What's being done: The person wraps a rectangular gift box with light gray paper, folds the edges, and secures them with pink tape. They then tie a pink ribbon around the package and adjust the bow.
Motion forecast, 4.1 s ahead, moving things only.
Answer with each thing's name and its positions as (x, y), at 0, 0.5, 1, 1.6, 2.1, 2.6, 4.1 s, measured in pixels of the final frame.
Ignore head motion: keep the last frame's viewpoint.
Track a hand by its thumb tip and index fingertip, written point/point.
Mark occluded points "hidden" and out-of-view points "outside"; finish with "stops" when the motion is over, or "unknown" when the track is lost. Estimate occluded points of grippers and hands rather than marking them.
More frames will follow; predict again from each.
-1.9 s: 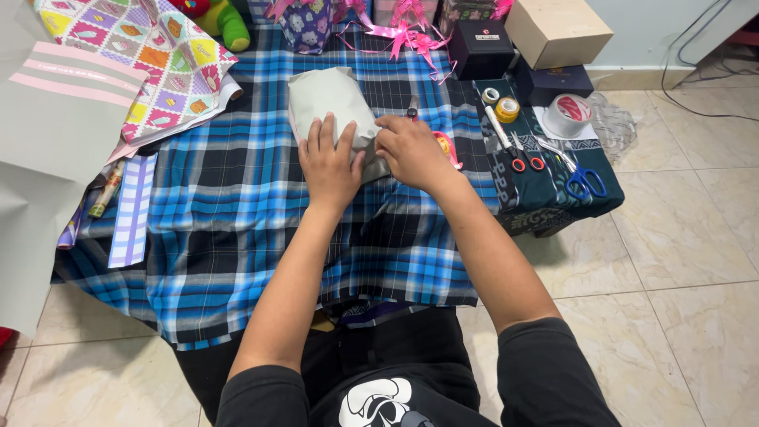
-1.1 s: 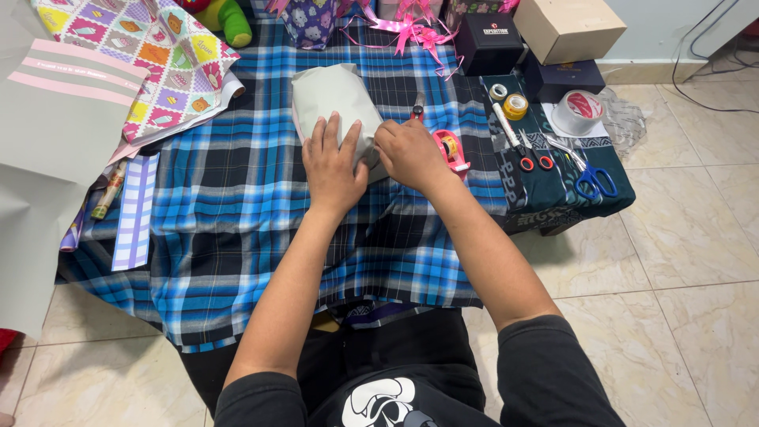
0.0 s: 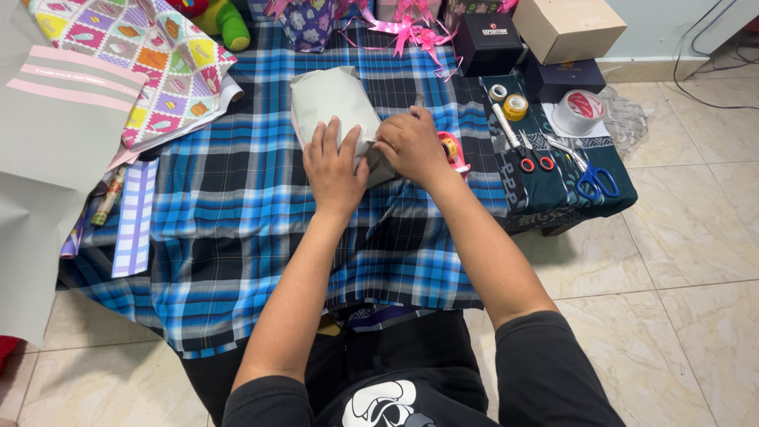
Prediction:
gift box wrapped in gray paper with pink stripes: (338, 122) (339, 126) (343, 132) (341, 116) (345, 119) (347, 118) (306, 126)
left hand: (363, 162)/(357, 128) (351, 165)/(311, 126) (338, 181)/(308, 142) (355, 188)/(346, 169) (343, 173)/(330, 156) (348, 120)/(307, 124) (331, 147)/(286, 90)
right hand: (374, 146)/(379, 138) (392, 136)/(394, 125) (391, 150)/(393, 130) (406, 111)/(407, 92) (467, 151)/(471, 142) (397, 93)/(398, 89) (326, 167)/(353, 112)

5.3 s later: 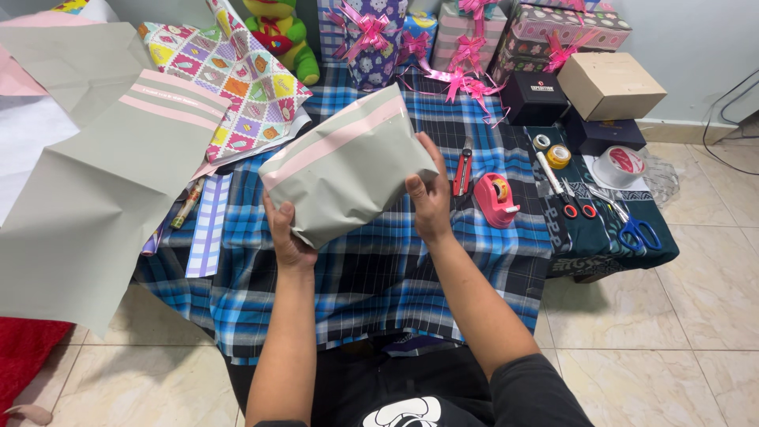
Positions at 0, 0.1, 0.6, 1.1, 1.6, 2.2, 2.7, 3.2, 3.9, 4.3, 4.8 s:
gift box wrapped in gray paper with pink stripes: (347, 166) (351, 167) (355, 170) (344, 174) (357, 189) (364, 132) (380, 143) (378, 134) (380, 149) (382, 139) (383, 136)
left hand: (291, 206)/(277, 173) (294, 211)/(276, 174) (309, 218)/(288, 181) (298, 214)/(276, 178) (290, 210)/(254, 155) (361, 170)/(337, 135) (388, 195)/(331, 136) (389, 200)/(333, 143) stops
right hand: (413, 180)/(422, 137) (417, 178)/(422, 138) (420, 173)/(420, 142) (421, 184)/(408, 152) (412, 172)/(424, 144) (433, 166)/(434, 148) (430, 147)/(421, 125) (410, 105)/(410, 90) (345, 112)/(361, 111) (393, 62)/(393, 57) (436, 131)/(411, 131)

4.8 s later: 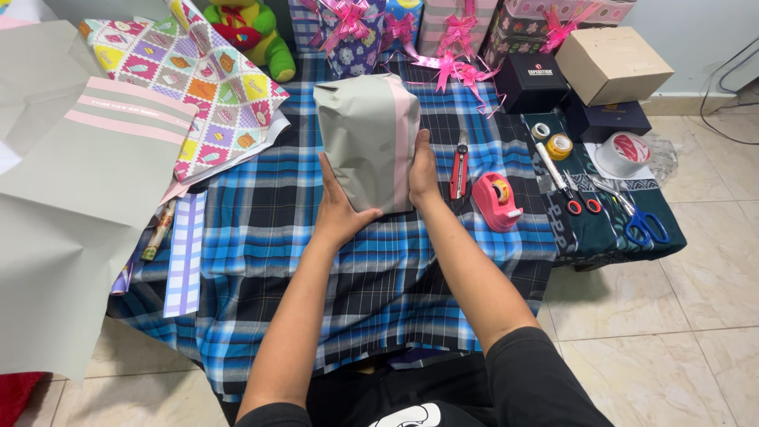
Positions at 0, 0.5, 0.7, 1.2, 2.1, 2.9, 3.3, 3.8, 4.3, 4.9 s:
gift box wrapped in gray paper with pink stripes: (368, 144) (358, 149) (366, 159) (373, 156) (373, 155) (336, 207) (316, 220) (305, 218) (310, 232) (301, 230)
left hand: (381, 214)/(315, 154) (328, 180)/(320, 163) (329, 181)/(323, 171) (350, 193)/(327, 163) (332, 196)/(327, 162) (343, 249)/(275, 173) (310, 222)/(253, 190) (290, 204)/(249, 187) (242, 243)/(229, 208) (213, 176)/(221, 167)
right hand: (426, 133)/(398, 132) (426, 129)/(398, 139) (429, 141)/(405, 145) (445, 157)/(416, 154) (408, 191)/(419, 156) (381, 251)/(390, 204) (355, 273)/(379, 202) (337, 282)/(360, 217) (388, 203)/(359, 200) (353, 246)/(354, 209)

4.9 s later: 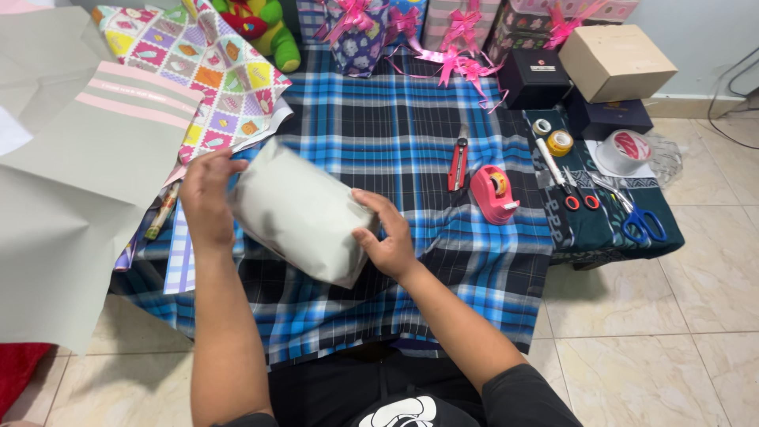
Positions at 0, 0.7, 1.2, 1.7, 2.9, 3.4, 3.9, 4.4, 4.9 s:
gift box wrapped in gray paper with pink stripes: (304, 213) (308, 220) (317, 199) (350, 172) (356, 156) (362, 162) (363, 172) (366, 161) (361, 157)
pink ribbon pull bow: (471, 69) (471, 69) (471, 69) (471, 69) (471, 69) (471, 69) (478, 45) (478, 69) (490, 91)
pink ribbon pull bow: (449, 61) (449, 61) (449, 61) (449, 61) (449, 61) (449, 61) (462, 62) (465, 107) (466, 104)
left hand: (221, 157)/(229, 149) (283, 147)/(268, 160) (272, 128)/(265, 126) (307, 99)/(312, 84) (336, 126)/(304, 115) (313, 129)/(314, 127) (312, 136)/(315, 134) (320, 136)/(320, 133) (319, 128)/(317, 126)
right hand: (354, 231)/(357, 195) (357, 231)/(358, 204) (389, 205)/(369, 200) (399, 215)/(392, 196) (388, 152)/(393, 131) (448, 88)/(457, 77) (476, 37)/(476, 45) (479, 88)/(482, 95) (518, 148)/(522, 148)

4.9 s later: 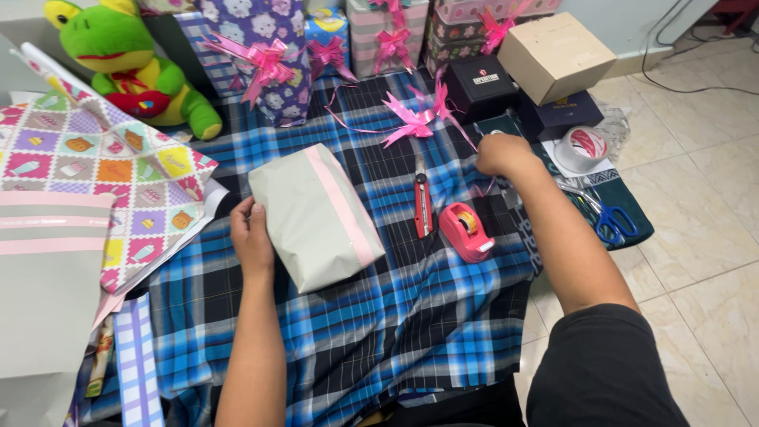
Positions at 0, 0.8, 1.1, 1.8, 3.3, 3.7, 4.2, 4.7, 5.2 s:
gift box wrapped in gray paper with pink stripes: (315, 217) (295, 224) stops
pink ribbon pull bow: (441, 106) (424, 88) (427, 93) (389, 47) (262, 186) (270, 224) (295, 224) (299, 215) (292, 217)
left hand: (257, 199)/(256, 192) (406, 106)/(396, 91) (416, 93)/(409, 81) (379, 46)/(373, 47) (228, 219)/(238, 214) (226, 225)/(227, 219) (253, 242)/(252, 243) (249, 242)/(244, 244) (248, 243)/(250, 253)
right hand: (484, 161)/(487, 158) (465, 121)/(474, 82) (468, 123)/(480, 87) (470, 126)/(481, 90) (313, 165)/(298, 161) (315, 215)/(318, 212) (335, 202)/(341, 196) (348, 208)/(350, 212) (347, 203)/(348, 208)

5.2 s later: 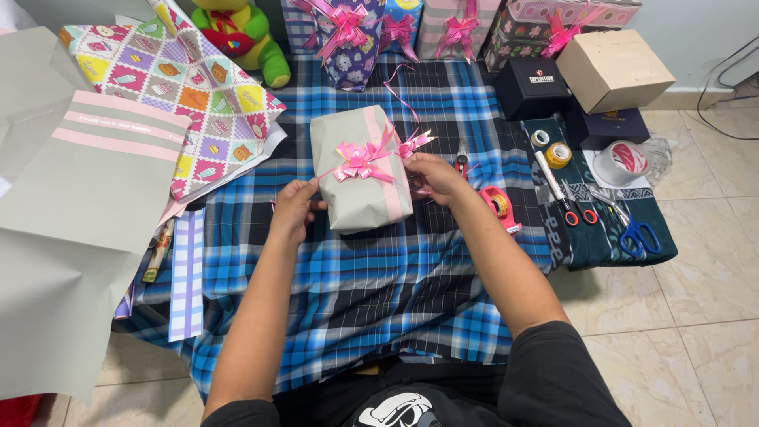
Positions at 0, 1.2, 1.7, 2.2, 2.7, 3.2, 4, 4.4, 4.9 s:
gift box wrapped in gray paper with pink stripes: (361, 170) (356, 175) (360, 180) (349, 193) (361, 182) (365, 186) (367, 200) (372, 210) (378, 215)
pink ribbon pull bow: (359, 161) (378, 196) (381, 198) (406, 226) (391, 216) (385, 219) hidden hidden hidden
left hand: (317, 176)/(315, 187) (319, 204)/(313, 205) (318, 207)/(314, 207) (313, 187)/(311, 172) (310, 161)/(322, 162) (325, 169)/(333, 177) (337, 173)/(328, 174) (361, 192)/(355, 190) (375, 183)/(383, 168)
right hand: (407, 161)/(407, 166) (416, 157)/(411, 164) (418, 158)/(409, 163) (421, 150)/(412, 161) (423, 153)/(416, 163) (425, 161)/(418, 169) (404, 162)/(402, 172) (411, 195)/(417, 194) (405, 180)/(398, 175)

